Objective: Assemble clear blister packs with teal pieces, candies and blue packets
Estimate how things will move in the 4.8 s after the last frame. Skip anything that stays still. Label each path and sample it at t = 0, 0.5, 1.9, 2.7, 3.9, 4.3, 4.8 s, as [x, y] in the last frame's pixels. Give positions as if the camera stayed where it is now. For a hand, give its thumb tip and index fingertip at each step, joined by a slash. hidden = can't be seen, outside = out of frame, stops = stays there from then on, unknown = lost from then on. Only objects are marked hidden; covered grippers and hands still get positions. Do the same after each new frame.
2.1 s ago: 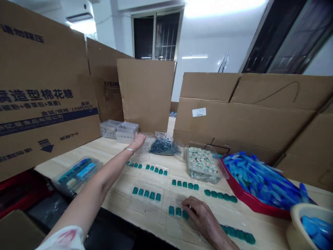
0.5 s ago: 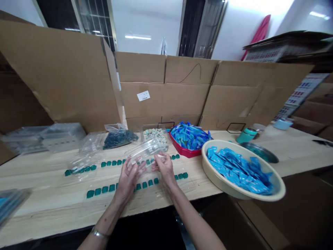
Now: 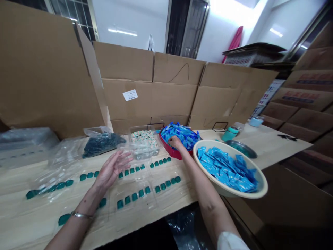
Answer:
clear blister tray: [135, 156] [135, 165] [140, 171] [138, 169] [124, 167] stops
blue candy tube: hidden [164, 133] [141, 158] [139, 158] [125, 155] stops
blue patterned packet: hidden hidden hidden [141, 170] [128, 171] stops
left hand: [122, 155]/[125, 152] [122, 158]/[127, 157] [129, 165]/[134, 161] [127, 165]/[132, 162] [109, 163]/[115, 159] stops
right hand: [168, 135]/[168, 139] [165, 136]/[164, 134] [207, 160]/[206, 163] [143, 176]/[140, 176] unknown

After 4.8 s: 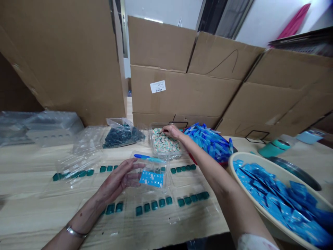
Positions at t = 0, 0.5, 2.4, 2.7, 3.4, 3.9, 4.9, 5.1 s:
blue candy tube: [150, 158] [150, 159] [150, 161] [151, 161] [150, 162] [150, 163] [140, 158] [144, 160]
blue patterned packet: [152, 178] [152, 180] [152, 182] [152, 183] [152, 184] [152, 184] [146, 181] [145, 180]
small white-green candy sachets: hidden hidden hidden hidden hidden [168, 142] [137, 174] [134, 177]
right hand: [164, 132]/[162, 133] [164, 138]/[161, 138] [169, 144]/[168, 144] [170, 144]/[169, 144] [170, 145]/[170, 144] [168, 146]/[169, 144] [136, 176]/[138, 172] [135, 175]/[133, 175]

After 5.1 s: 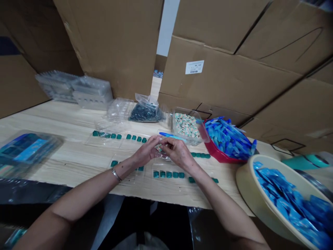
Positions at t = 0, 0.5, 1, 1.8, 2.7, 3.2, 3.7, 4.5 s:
blue candy tube: [171, 136] [169, 136] [168, 135] [175, 140] [176, 140] [174, 139] [167, 137] [172, 139]
blue patterned packet: [169, 153] [167, 151] [173, 153] [177, 155] [178, 157] [176, 154] [173, 157] hidden
small white-green candy sachets: hidden hidden hidden hidden [184, 127] [189, 124] [160, 151] [158, 152]
right hand: [161, 146]/[158, 146] [162, 147]/[160, 145] [177, 139]/[173, 136] [192, 127]/[191, 127] [184, 132]/[183, 129] [186, 127]/[186, 125] [162, 150]/[161, 151] [159, 151]/[157, 152]

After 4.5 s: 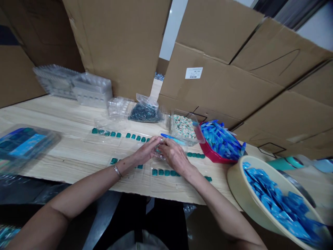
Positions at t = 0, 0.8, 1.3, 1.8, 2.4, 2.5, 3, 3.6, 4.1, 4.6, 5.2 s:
clear blister tray: [168, 147] [169, 138] [48, 171] [42, 202] [71, 186] [74, 184] [68, 188] [67, 195] [40, 181] [22, 147] [23, 144]
blue candy tube: [172, 139] [179, 132] [41, 156] [26, 190] [46, 186] [46, 185] [30, 192] [37, 197] outside outside outside
blue patterned packet: hidden [176, 145] [63, 175] [49, 206] [75, 188] [77, 186] [73, 187] [71, 200] [46, 179] [25, 144] [19, 145]
clear insert with teal pieces: [107, 133] [107, 133] [107, 133] [107, 133] [80, 153] [65, 156] [54, 181] [56, 193] [23, 175] [4, 143] outside
small white-green candy sachets: hidden [158, 140] [9, 199] outside [48, 211] [52, 207] [51, 211] [38, 227] [10, 211] hidden hidden
small white-green candy sachets: [159, 150] [160, 140] [19, 192] [3, 230] [51, 206] [55, 203] [53, 208] [42, 222] [15, 206] hidden hidden
clear blister tray: hidden hidden hidden hidden hidden hidden [58, 153] [58, 153] [58, 153] [58, 153] [51, 132]
left hand: [161, 139]/[165, 139] [157, 131]/[162, 131] [5, 185]/[17, 173] outside/[2, 211] [34, 206]/[45, 193] [35, 203]/[50, 191] [28, 208]/[47, 193] [29, 216]/[33, 205] outside outside outside
right hand: [160, 149]/[157, 150] [200, 140]/[197, 137] [125, 148]/[121, 142] [104, 147]/[103, 148] [94, 164]/[91, 165] [91, 164]/[90, 165] [66, 197]/[72, 197] [93, 155]/[92, 153] [51, 153]/[53, 149] [26, 124]/[29, 129] [89, 135]/[86, 133]

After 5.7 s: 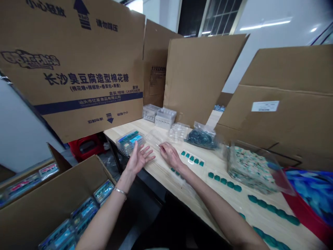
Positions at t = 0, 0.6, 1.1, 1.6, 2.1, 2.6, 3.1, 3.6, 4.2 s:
clear blister tray: [159, 144] [245, 185] [316, 210] outside [290, 188] [278, 188] [277, 188] [272, 186] [270, 189]
left hand: [141, 144]/[147, 146] [191, 166]/[193, 162] [226, 183]/[220, 172] [235, 173]/[234, 172] [237, 173]/[241, 180] [236, 174]/[240, 181] stops
right hand: [162, 149]/[159, 147] [231, 186]/[226, 173] [260, 190]/[266, 183] [310, 197]/[301, 193] [262, 162]/[259, 163] [257, 162]/[255, 162] [260, 163]/[257, 163] [262, 162]/[259, 161] [254, 162]/[252, 163]

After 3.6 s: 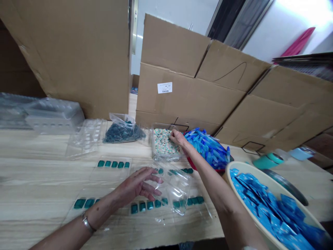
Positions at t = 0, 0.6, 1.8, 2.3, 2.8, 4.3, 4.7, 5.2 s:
clear blister tray: [171, 186] [171, 189] [169, 188] [168, 188] [168, 187] [167, 185] [167, 185] [164, 178]

